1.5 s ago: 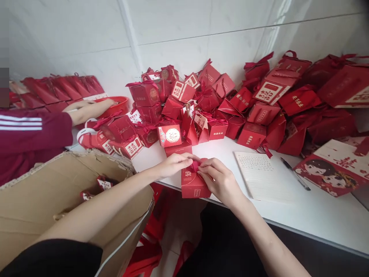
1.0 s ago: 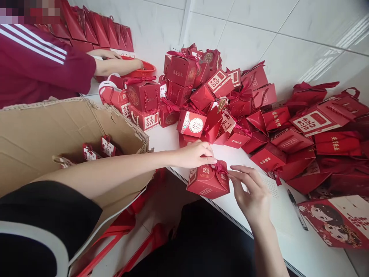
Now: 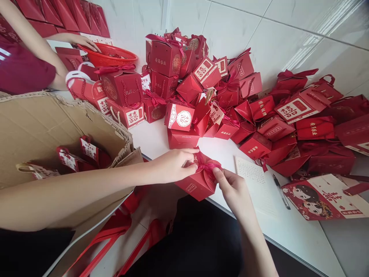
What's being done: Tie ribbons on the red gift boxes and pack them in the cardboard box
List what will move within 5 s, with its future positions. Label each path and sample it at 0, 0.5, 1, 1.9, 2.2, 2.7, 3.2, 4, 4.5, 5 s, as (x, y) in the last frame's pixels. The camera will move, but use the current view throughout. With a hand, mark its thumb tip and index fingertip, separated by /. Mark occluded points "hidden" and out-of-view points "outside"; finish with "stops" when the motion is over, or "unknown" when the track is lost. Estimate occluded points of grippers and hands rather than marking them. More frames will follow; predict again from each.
left hand: (198, 167)/(183, 172) (197, 161)/(182, 165) (192, 163)/(179, 165) (202, 173)/(198, 170) (201, 174)/(203, 167) (201, 166)/(201, 167) (203, 165)/(203, 166) (201, 165)/(213, 161) (201, 165)/(211, 160) (201, 166)/(207, 160)
right hand: (215, 169)/(218, 187) (218, 173)/(220, 183) (221, 174)/(223, 183) (196, 157)/(195, 157) (198, 153)/(197, 154) (194, 145)/(197, 150) (221, 181)/(231, 190) (213, 149)/(213, 157) (218, 152)/(221, 176) (213, 172)/(219, 183)

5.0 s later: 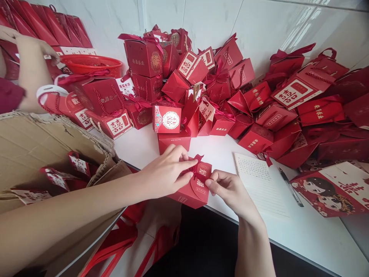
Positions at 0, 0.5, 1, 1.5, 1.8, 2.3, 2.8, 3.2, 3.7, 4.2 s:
red hexagonal gift box with ribbon bow: (192, 185) (188, 181) (186, 178) (187, 179) (186, 180) (184, 173) (180, 177) (181, 176) stops
left hand: (191, 172)/(199, 164) (189, 167)/(193, 149) (183, 161)/(172, 167) (181, 159)/(171, 165) (190, 172)/(180, 159) (179, 167)/(183, 152) (180, 148)/(184, 147) (181, 167)/(189, 155) (185, 168)/(185, 165) (185, 170)/(182, 164)
right hand: (204, 179)/(214, 190) (203, 182)/(214, 194) (202, 178)/(211, 191) (206, 180)/(213, 192) (222, 165)/(217, 179) (205, 179)/(209, 186) (187, 200)/(193, 203) (181, 198)/(185, 206) (172, 201)/(176, 217) (214, 167)/(213, 181)

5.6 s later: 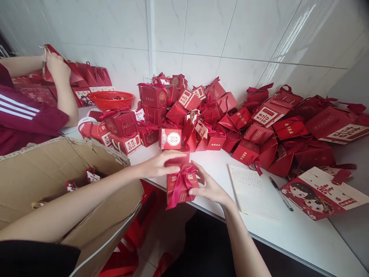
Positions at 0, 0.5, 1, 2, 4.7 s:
red hexagonal gift box with ribbon bow: (182, 184) (184, 180) (203, 200) (223, 206) (68, 254)
left hand: (179, 167)/(185, 158) (177, 170)/(171, 175) (197, 247)/(220, 260) (218, 268)/(231, 170) (68, 275)/(56, 251)
right hand: (187, 191)/(190, 160) (186, 197)/(201, 161) (199, 209)/(240, 179) (213, 230)/(258, 181) unknown

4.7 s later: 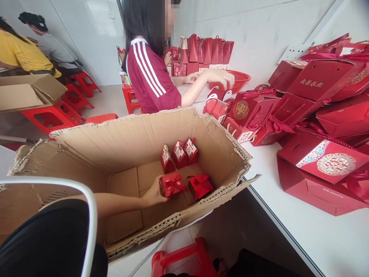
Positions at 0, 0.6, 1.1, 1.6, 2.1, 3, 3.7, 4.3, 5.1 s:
red gift box with round emblem, ribbon and cord handle: (324, 158) (324, 158) (324, 158) (324, 158) (324, 158) (324, 158) (324, 158) (324, 158) outside

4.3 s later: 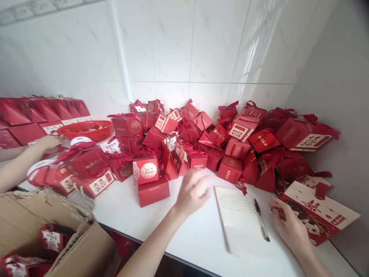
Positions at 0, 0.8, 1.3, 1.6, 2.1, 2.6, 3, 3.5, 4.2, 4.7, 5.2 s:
red gift box with round emblem, ribbon and cord handle: (146, 169) (185, 213) (194, 219) (194, 220) (201, 212) (203, 236) (205, 240) (205, 228) (205, 228) (209, 228) (208, 229)
left hand: (203, 185)/(205, 176) (167, 201)/(172, 193) (178, 206)/(174, 203) (186, 218)/(177, 231) (136, 217)/(132, 230) (181, 147)/(193, 152) (179, 164)/(179, 172) (201, 213)/(202, 212) (197, 205)/(198, 208) (197, 208)/(197, 210) (203, 205)/(203, 205)
right hand: (274, 210)/(270, 199) (273, 212)/(270, 210) (220, 206)/(216, 203) (203, 196)/(205, 203) (254, 188)/(256, 198) (220, 147)/(220, 161) (209, 179)/(213, 193) (211, 214)/(208, 217) (213, 212)/(211, 214) (216, 205)/(218, 212) (261, 188)/(257, 190)

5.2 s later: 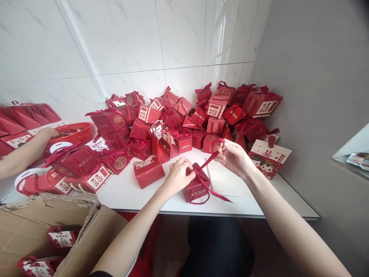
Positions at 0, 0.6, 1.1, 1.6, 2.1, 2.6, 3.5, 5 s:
left hand: (191, 172)/(191, 172) (169, 166)/(168, 172) (168, 162)/(165, 168) (161, 162)/(158, 165) (163, 167)/(166, 174) (177, 179)/(173, 183) (172, 187)/(170, 192) (178, 177)/(182, 178)
right hand: (223, 143)/(223, 147) (249, 132)/(247, 132) (220, 156)/(220, 168) (203, 178)/(206, 176) (213, 167)/(210, 172) (217, 160)/(216, 167) (197, 172)/(208, 176) (204, 172)/(208, 176)

